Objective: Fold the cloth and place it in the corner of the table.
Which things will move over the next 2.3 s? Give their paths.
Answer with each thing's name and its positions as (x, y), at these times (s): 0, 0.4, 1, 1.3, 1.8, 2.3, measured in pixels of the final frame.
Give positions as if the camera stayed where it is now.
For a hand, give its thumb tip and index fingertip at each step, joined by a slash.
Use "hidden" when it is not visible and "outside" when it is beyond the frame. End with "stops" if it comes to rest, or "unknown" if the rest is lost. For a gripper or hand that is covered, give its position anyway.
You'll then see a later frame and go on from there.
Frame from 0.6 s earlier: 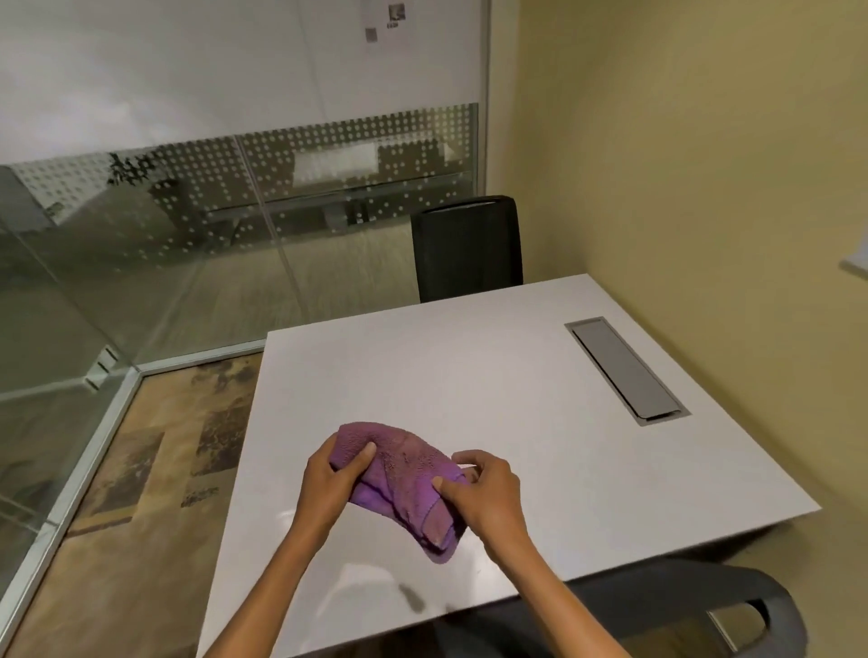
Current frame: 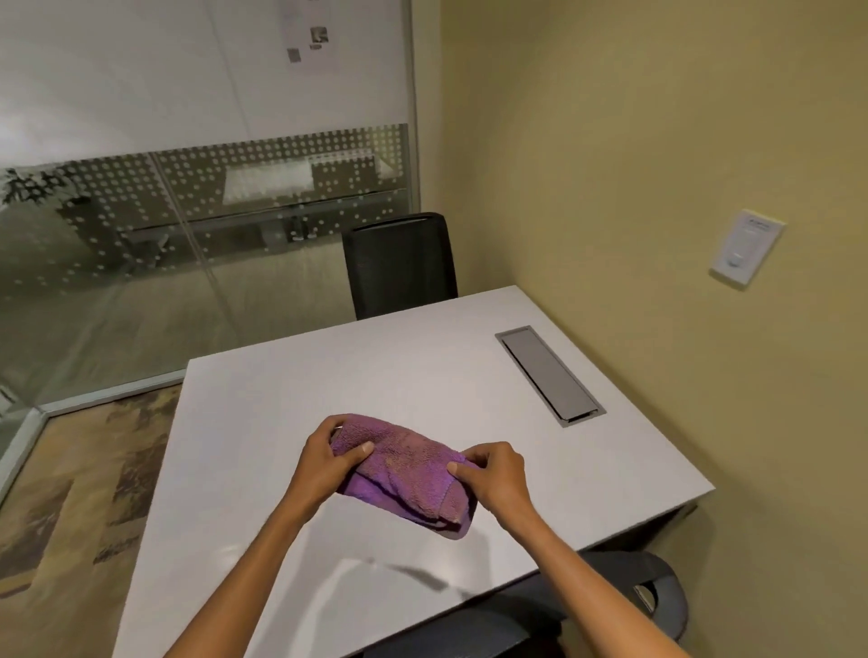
purple cloth: (406, 473) (539, 420) (644, 414) (648, 426) (644, 438) (642, 436)
left hand: (377, 445)/(366, 419) (516, 377)/(512, 352) (622, 378)/(630, 363) (629, 389)/(636, 378) (628, 403)/(630, 394) (633, 427)/(631, 410)
right hand: (456, 467)/(458, 470) (576, 427)/(586, 428) (670, 428)/(680, 425) (670, 442)/(675, 443) (671, 454)/(677, 452) (645, 444)/(661, 443)

